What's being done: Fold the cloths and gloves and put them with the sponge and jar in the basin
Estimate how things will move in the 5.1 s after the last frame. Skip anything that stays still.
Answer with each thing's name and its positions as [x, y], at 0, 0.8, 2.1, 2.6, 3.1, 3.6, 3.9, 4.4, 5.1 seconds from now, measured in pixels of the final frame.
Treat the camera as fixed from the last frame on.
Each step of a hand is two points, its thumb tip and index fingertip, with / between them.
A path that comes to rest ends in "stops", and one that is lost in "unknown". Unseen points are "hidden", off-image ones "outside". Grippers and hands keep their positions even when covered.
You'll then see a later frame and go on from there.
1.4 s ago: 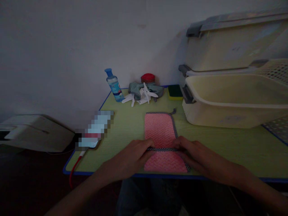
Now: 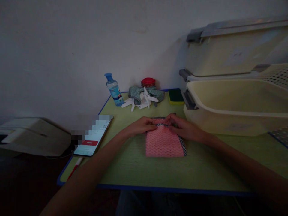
pink cloth with checkered trim: [164, 137] [161, 137] [160, 138] [161, 137] [163, 138] [163, 139] [163, 136] [161, 133] [157, 135]
left hand: [158, 128]/[157, 131] [150, 128]/[150, 128] [149, 122]/[149, 121] [149, 122]/[148, 121] [161, 130]/[162, 124] [163, 138]/[160, 123] [162, 137]/[161, 120] [164, 141]/[159, 119] [162, 149]/[158, 120]
right hand: [167, 126]/[166, 125] [168, 127]/[165, 126] [170, 124]/[170, 125] [168, 124]/[167, 126] [167, 127]/[160, 122] [162, 135]/[158, 123] [161, 134]/[159, 121] [160, 138]/[159, 119] [155, 141]/[156, 123]

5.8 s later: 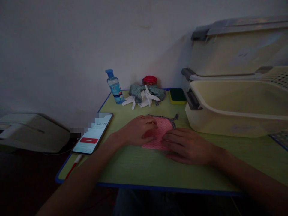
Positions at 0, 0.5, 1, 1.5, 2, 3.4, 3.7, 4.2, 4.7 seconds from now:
pink cloth with checkered trim: [159, 133] [160, 132] [160, 129] [160, 129] [155, 132] [153, 132] [153, 131] [152, 130] [154, 132]
left hand: [155, 139]/[157, 130] [155, 156]/[155, 138] [154, 135]/[156, 138] [152, 138]/[153, 140] [140, 125]/[145, 130] [166, 143]/[167, 125] [166, 143]/[167, 132] [171, 139]/[165, 134] [160, 127]/[157, 130]
right hand: [166, 153]/[161, 144] [170, 148]/[166, 146] [169, 145]/[165, 140] [170, 140]/[167, 139] [167, 167]/[154, 149] [184, 138]/[176, 141] [184, 137]/[176, 140] [184, 134]/[169, 135] [178, 134]/[166, 137]

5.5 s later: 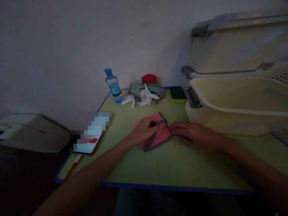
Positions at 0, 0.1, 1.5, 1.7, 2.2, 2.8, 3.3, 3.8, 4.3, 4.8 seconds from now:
pink cloth with checkered trim: [153, 131] [153, 131] [152, 130] [152, 131] [153, 130] [152, 130] [152, 128] [151, 128] [156, 126] [157, 123]
left hand: [162, 126]/[157, 128] [162, 126]/[157, 128] [160, 123]/[158, 124] [164, 128]/[160, 130] [167, 137]/[168, 131] [167, 136]/[166, 123] [167, 132]/[161, 118] [166, 134]/[160, 118] [165, 142]/[159, 119] [163, 142]/[160, 120]
right hand: [181, 135]/[168, 136] [178, 135]/[169, 137] [166, 134]/[166, 137] [166, 134]/[166, 136] [171, 133]/[171, 136] [171, 136]/[167, 139] [173, 125]/[172, 127] [166, 138]/[163, 131] [165, 143]/[161, 127] [170, 133]/[161, 127]

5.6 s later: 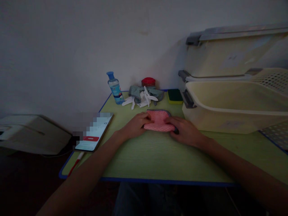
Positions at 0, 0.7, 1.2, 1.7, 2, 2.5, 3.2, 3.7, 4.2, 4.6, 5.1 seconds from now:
left hand: [147, 125]/[154, 125] [153, 124]/[147, 129] [153, 119]/[147, 123] [150, 118]/[148, 122] [149, 120]/[150, 120] [149, 120]/[148, 121] [154, 121]/[155, 120] [165, 133]/[159, 118] stops
right hand: [171, 130]/[164, 123] [171, 123]/[168, 124] [169, 118]/[170, 119] [169, 119]/[168, 119] [169, 119]/[167, 120] [167, 122]/[163, 122] [169, 122]/[161, 117] [166, 125]/[159, 116] [161, 128]/[158, 118] [161, 131]/[158, 117] [161, 133]/[158, 118]

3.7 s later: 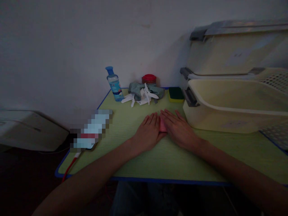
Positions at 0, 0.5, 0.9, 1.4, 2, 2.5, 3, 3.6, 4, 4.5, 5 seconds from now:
pink cloth with checkered trim: [162, 125] [161, 124] [162, 125] [162, 125] [163, 125] [164, 123] [162, 118] [170, 113] [249, 55] [269, 51] [281, 51]
left hand: [166, 132]/[159, 116] [166, 133]/[160, 116] [166, 134]/[160, 115] [165, 134]/[159, 116] [162, 130]/[160, 117] [155, 127]/[160, 120] [156, 116]/[152, 117] [161, 113]/[152, 116] [204, 83]/[192, 88] [223, 78]/[214, 82] [211, 93]/[211, 92]
right hand: [166, 124]/[159, 115] [162, 126]/[159, 116] [161, 129]/[158, 116] [161, 131]/[158, 116] [169, 130]/[160, 115] [172, 127]/[162, 119] [169, 122]/[166, 118] [183, 122]/[174, 118] [245, 72]/[245, 75] [271, 74]/[263, 71] [277, 76]/[270, 80]

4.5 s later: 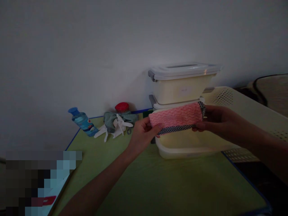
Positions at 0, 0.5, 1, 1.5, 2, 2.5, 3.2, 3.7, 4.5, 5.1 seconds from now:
pink cloth with checkered trim: [177, 118] [189, 116] [175, 126] [176, 137] [176, 139] [175, 139] [173, 137] [171, 137] stops
left hand: [165, 124]/[163, 122] [163, 132]/[164, 129] [161, 135]/[166, 135] [161, 136]/[165, 135] [160, 137]/[165, 136] [159, 139]/[163, 137] [159, 138]/[164, 137] [159, 138]/[164, 137] [151, 146]/[158, 126] [103, 125]/[82, 115]
right hand: [192, 125]/[190, 119] [203, 119]/[202, 118] [185, 129]/[183, 134] [191, 144]/[187, 147] [201, 148]/[181, 149] [197, 147]/[182, 149] [198, 141]/[184, 151] [190, 135]/[183, 140] [180, 133]/[169, 140] [135, 172]/[127, 178]

